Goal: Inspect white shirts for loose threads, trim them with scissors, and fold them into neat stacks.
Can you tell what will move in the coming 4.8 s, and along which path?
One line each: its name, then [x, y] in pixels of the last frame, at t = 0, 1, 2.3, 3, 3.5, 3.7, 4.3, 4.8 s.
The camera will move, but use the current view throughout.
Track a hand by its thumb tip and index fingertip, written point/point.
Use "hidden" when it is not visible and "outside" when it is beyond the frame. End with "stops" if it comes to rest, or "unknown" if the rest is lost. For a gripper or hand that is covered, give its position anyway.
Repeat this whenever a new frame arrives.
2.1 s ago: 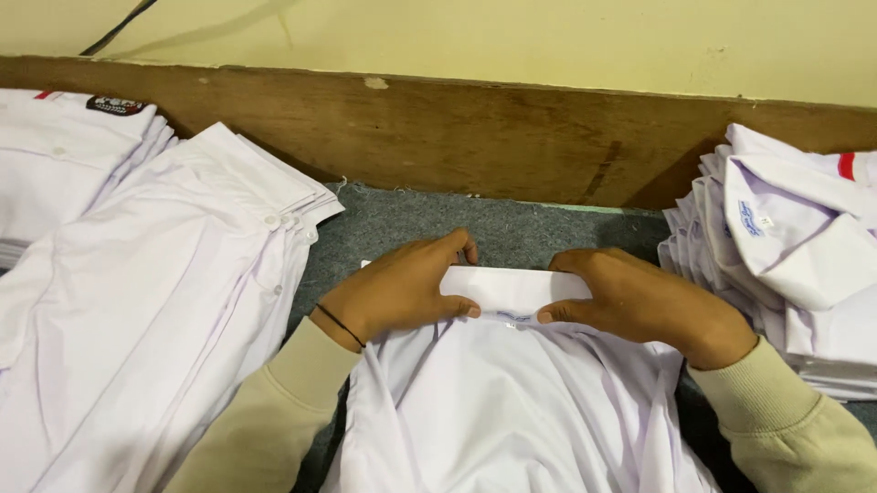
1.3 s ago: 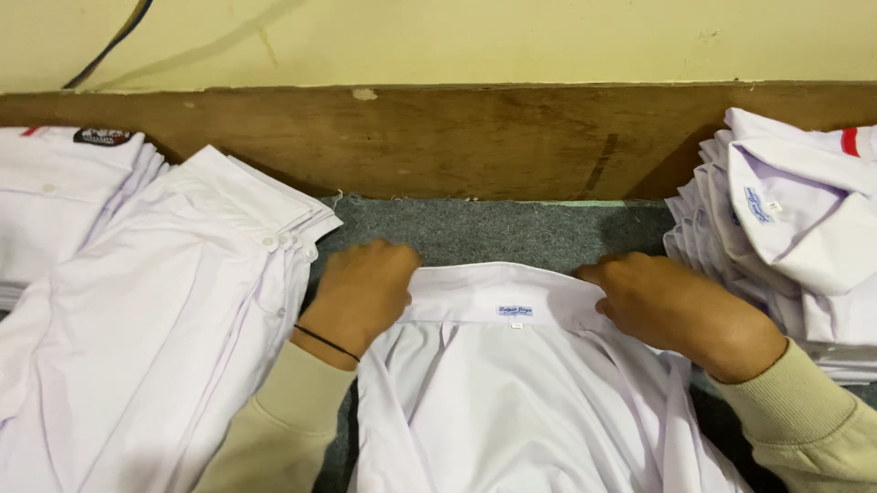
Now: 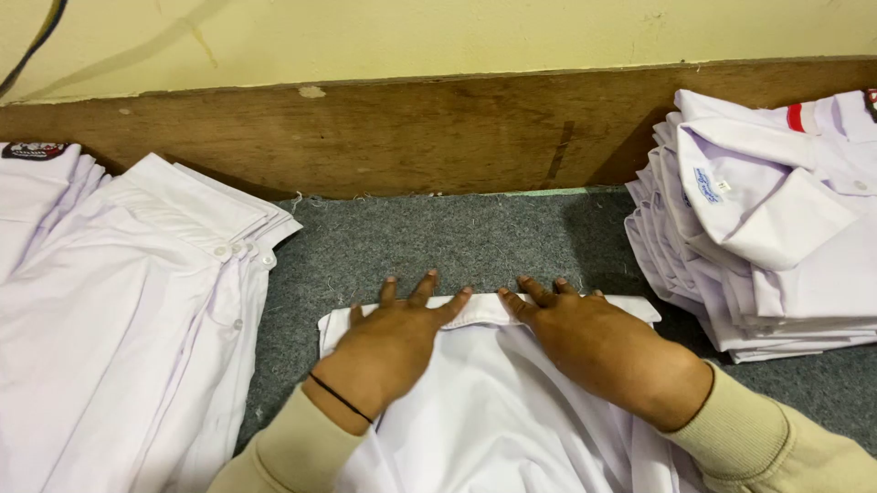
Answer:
white collared shirt: [500, 403] [499, 402] [498, 400] [492, 390] stops
left hand: [402, 332]/[465, 289] [419, 369]/[471, 302] [407, 332]/[421, 339] [352, 300]/[359, 295] [436, 308]/[458, 285] [454, 327]/[467, 298] [453, 327]/[456, 281] [452, 328]/[456, 282]
right hand: [543, 325]/[503, 292] [549, 327]/[496, 297] [554, 313]/[535, 311] [589, 289]/[588, 295] [514, 309]/[496, 287] [506, 320]/[490, 291] [496, 327]/[490, 277] [498, 330]/[501, 291]

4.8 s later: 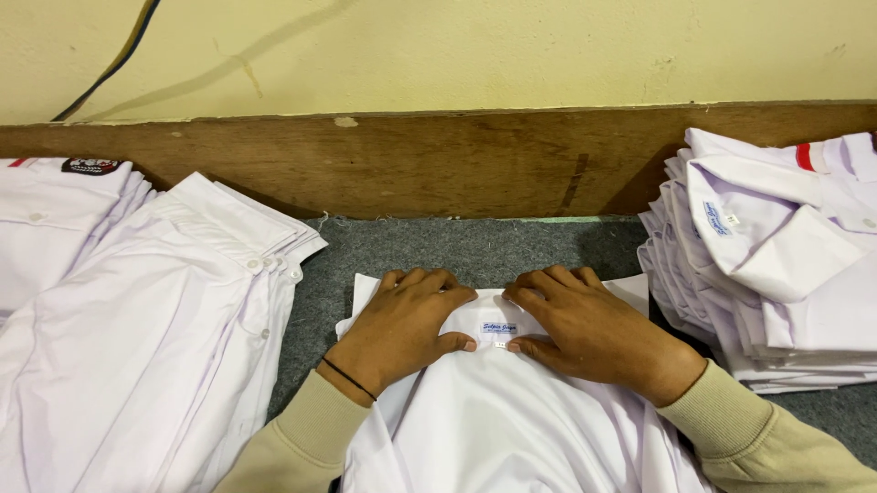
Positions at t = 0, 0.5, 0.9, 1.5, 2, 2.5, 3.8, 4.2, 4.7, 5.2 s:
left hand: [467, 343]/[472, 298] [461, 322]/[466, 316] [460, 367]/[447, 315] [442, 384]/[436, 327] [431, 375]/[427, 319] [411, 366]/[421, 291] [394, 328]/[398, 332] [383, 322]/[386, 322] [363, 322]/[362, 325] [382, 320]/[371, 303]
right hand: [511, 347]/[515, 309] [520, 332]/[517, 310] [502, 353]/[516, 299] [513, 355]/[539, 295] [522, 350]/[536, 287] [515, 344]/[512, 294] [525, 307]/[563, 318] [529, 296]/[574, 318] [532, 295]/[569, 312] [534, 322]/[573, 297]

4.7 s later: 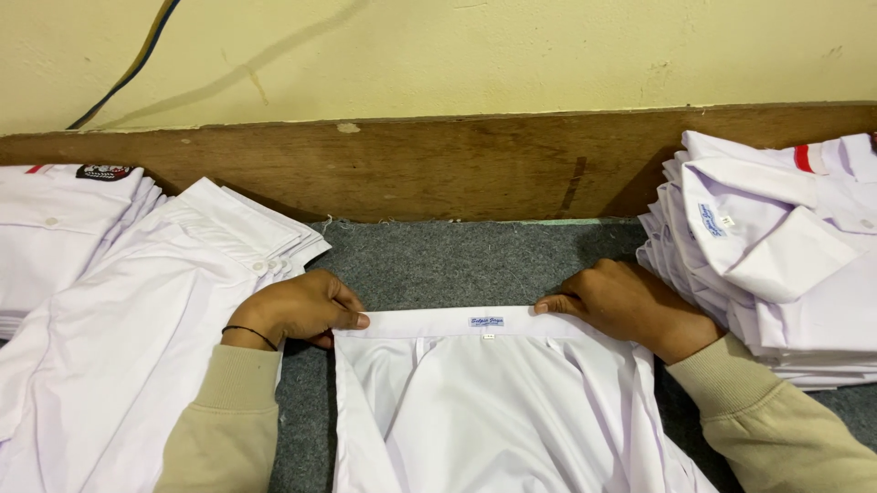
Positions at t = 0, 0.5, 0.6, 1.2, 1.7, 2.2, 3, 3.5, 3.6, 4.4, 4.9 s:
white collared shirt: [496, 403] [496, 407] [502, 406] [511, 424] [503, 422] stops
left hand: [364, 322]/[363, 325] [383, 321]/[372, 304] [450, 331]/[445, 286] [511, 371]/[515, 312] [520, 367]/[520, 311] [517, 366]/[515, 314] [517, 365]/[513, 316] [517, 367]/[508, 320] [516, 368]/[511, 316] [417, 337]/[429, 315] [422, 338]/[434, 318]
right hand: [531, 296]/[569, 313] [533, 323]/[573, 298] [534, 326]/[569, 299] [526, 327]/[561, 292] [533, 325]/[567, 298] [537, 320]/[573, 299] [539, 318]/[567, 298] [527, 326]/[524, 310] stops

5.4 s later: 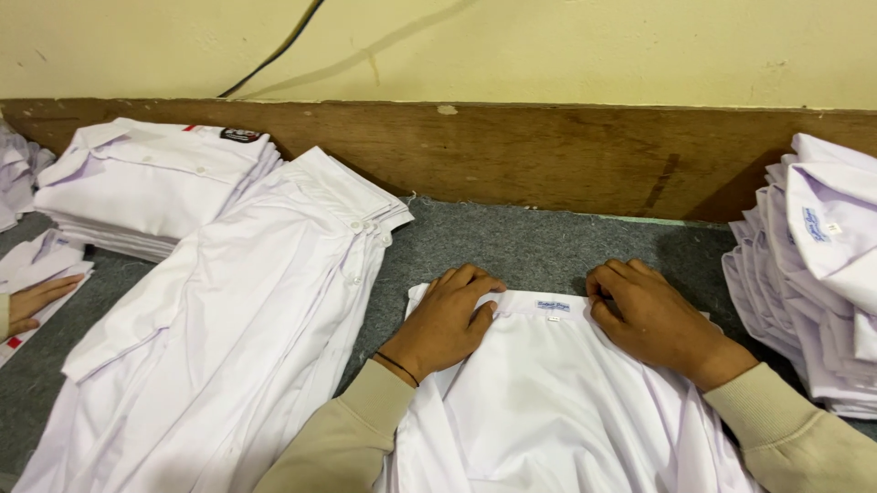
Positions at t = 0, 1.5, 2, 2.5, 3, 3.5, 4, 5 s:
white collared shirt: [554, 396] [554, 394] [550, 394] [553, 393] [557, 395] [553, 395] [555, 417] [554, 442]
left hand: [491, 305]/[504, 290] [519, 326]/[534, 303] [518, 336]/[518, 295] [500, 330]/[470, 282] [466, 312]/[445, 258] [522, 338]/[526, 293] stops
right hand: [590, 308]/[592, 299] [571, 317]/[575, 316] [544, 361]/[539, 302] [628, 365]/[622, 309] [624, 375]/[626, 313] [627, 369]/[627, 309] [625, 401]/[614, 336] [559, 341]/[562, 299]

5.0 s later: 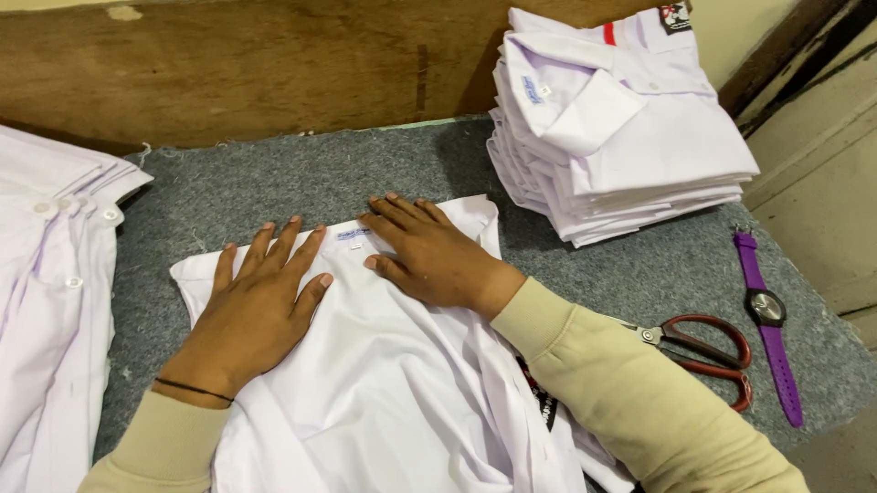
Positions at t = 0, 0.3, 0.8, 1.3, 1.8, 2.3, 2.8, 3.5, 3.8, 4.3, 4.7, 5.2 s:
white collared shirt: [391, 359] [386, 362] [386, 362] [385, 361] [381, 360] [379, 358] [376, 346] [377, 330] [375, 330] [372, 329] [370, 313] [358, 303]
left hand: [326, 275]/[324, 232] [325, 275]/[322, 233] [325, 275]/[323, 232] [324, 274]/[322, 231] [323, 276]/[323, 232] [324, 277]/[322, 232] [324, 276]/[321, 232] [316, 269]/[298, 222] [243, 269]/[220, 237] [210, 260]/[207, 252] [198, 244]/[213, 247] [151, 233]/[177, 230]
right hand: [366, 263]/[362, 220] [366, 262]/[361, 220] [365, 261]/[361, 220] [365, 261]/[359, 218] [368, 263]/[360, 219] [366, 264]/[360, 222] [367, 262]/[362, 222] [376, 266]/[361, 216] [377, 266]/[361, 218] [421, 218]/[420, 207] [432, 190]/[467, 211] [456, 197]/[446, 198]

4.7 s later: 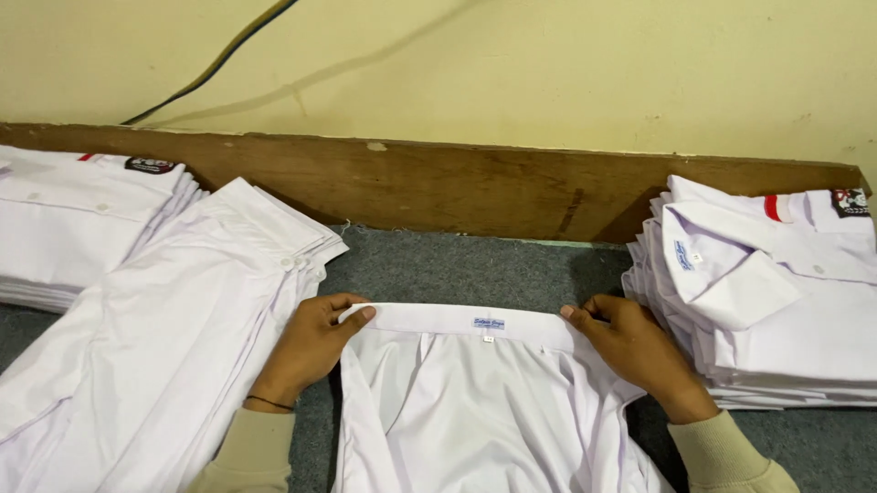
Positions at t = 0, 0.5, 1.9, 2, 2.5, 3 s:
white collared shirt: [486, 408] [478, 395] [472, 398] [471, 399] [476, 413] [486, 438]
left hand: [372, 311]/[378, 313] [347, 298]/[360, 296] [355, 298]/[360, 293] [363, 305]/[365, 297] [389, 327]/[386, 321] [397, 338]/[395, 324]
right hand: [563, 310]/[593, 338] [583, 320]/[572, 316] [574, 317]/[564, 315] [572, 316]/[563, 315] [564, 316]/[555, 313] [565, 314]/[558, 318]

